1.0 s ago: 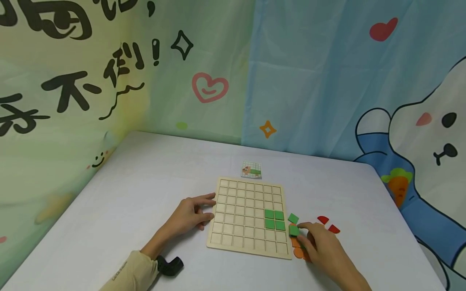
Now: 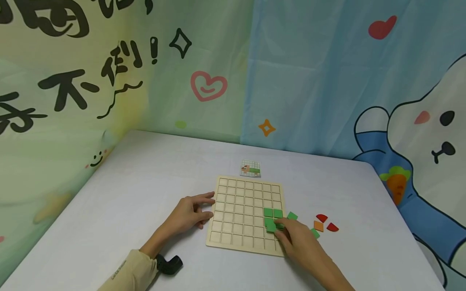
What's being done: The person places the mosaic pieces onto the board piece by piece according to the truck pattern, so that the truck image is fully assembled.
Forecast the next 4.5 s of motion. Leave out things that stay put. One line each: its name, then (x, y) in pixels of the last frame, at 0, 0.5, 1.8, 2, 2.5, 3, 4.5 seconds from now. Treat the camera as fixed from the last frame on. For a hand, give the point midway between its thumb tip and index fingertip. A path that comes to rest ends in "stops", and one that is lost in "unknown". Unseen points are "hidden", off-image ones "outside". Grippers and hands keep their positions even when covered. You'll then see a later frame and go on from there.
green square tile: (271, 228) (266, 223) (259, 221) stops
right hand: (278, 225) (272, 223) (266, 220) (266, 220) (265, 220) (274, 217) (292, 214)

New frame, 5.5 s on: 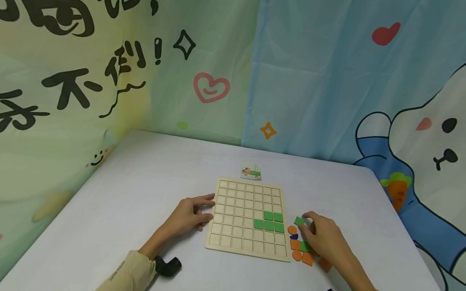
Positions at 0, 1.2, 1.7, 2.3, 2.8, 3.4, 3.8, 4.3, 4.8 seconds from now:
green square tile: (299, 221) (293, 216) (277, 216) (266, 215) (261, 215) stops
right hand: (304, 220) (298, 216) (282, 216) (271, 214) (266, 213) (264, 214) (263, 213) (263, 213) (274, 215)

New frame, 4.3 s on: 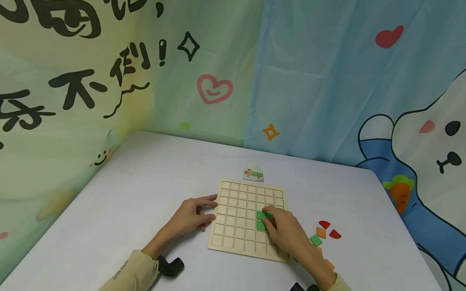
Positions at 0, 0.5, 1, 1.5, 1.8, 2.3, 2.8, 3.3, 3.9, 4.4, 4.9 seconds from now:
green square tile: (316, 241) (316, 241) (316, 240) (316, 238) (316, 238) (316, 240) (316, 239) (310, 235) (308, 233) (307, 230) (283, 226)
right hand: (266, 214) (277, 217) (291, 221) (307, 229) (314, 233) (320, 239) (318, 238) (313, 234) (313, 234) (312, 231) (289, 226)

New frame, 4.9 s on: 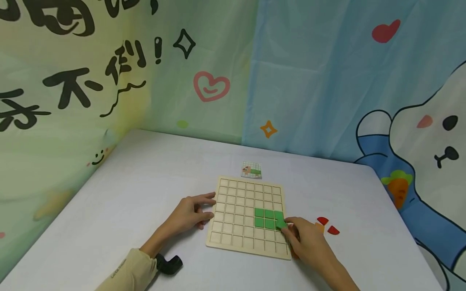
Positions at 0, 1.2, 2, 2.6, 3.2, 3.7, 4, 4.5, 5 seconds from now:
green square tile: (281, 223) (252, 220) stops
right hand: (287, 223) (259, 219) (255, 220) (255, 220) (272, 225) (295, 232) (303, 237) (306, 241) (309, 242)

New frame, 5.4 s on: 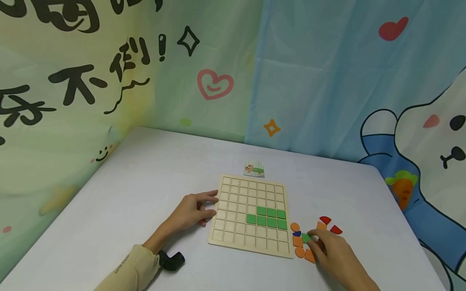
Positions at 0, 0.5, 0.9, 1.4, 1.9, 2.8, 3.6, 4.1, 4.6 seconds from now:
green square tile: (306, 238) (306, 233) (306, 233) (306, 230) (288, 224) (269, 215) (256, 210) stops
right hand: (310, 237) (309, 232) (311, 234) (311, 230) (294, 224) (276, 215) (261, 210) (260, 208) (258, 208)

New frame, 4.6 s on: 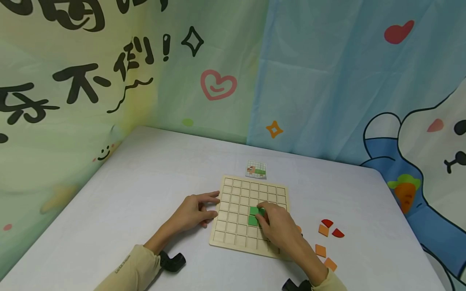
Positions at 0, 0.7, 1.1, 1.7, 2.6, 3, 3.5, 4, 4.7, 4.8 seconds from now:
right hand: (260, 209) (260, 209) (270, 214) (295, 224) (314, 232) (323, 232) (329, 231) stops

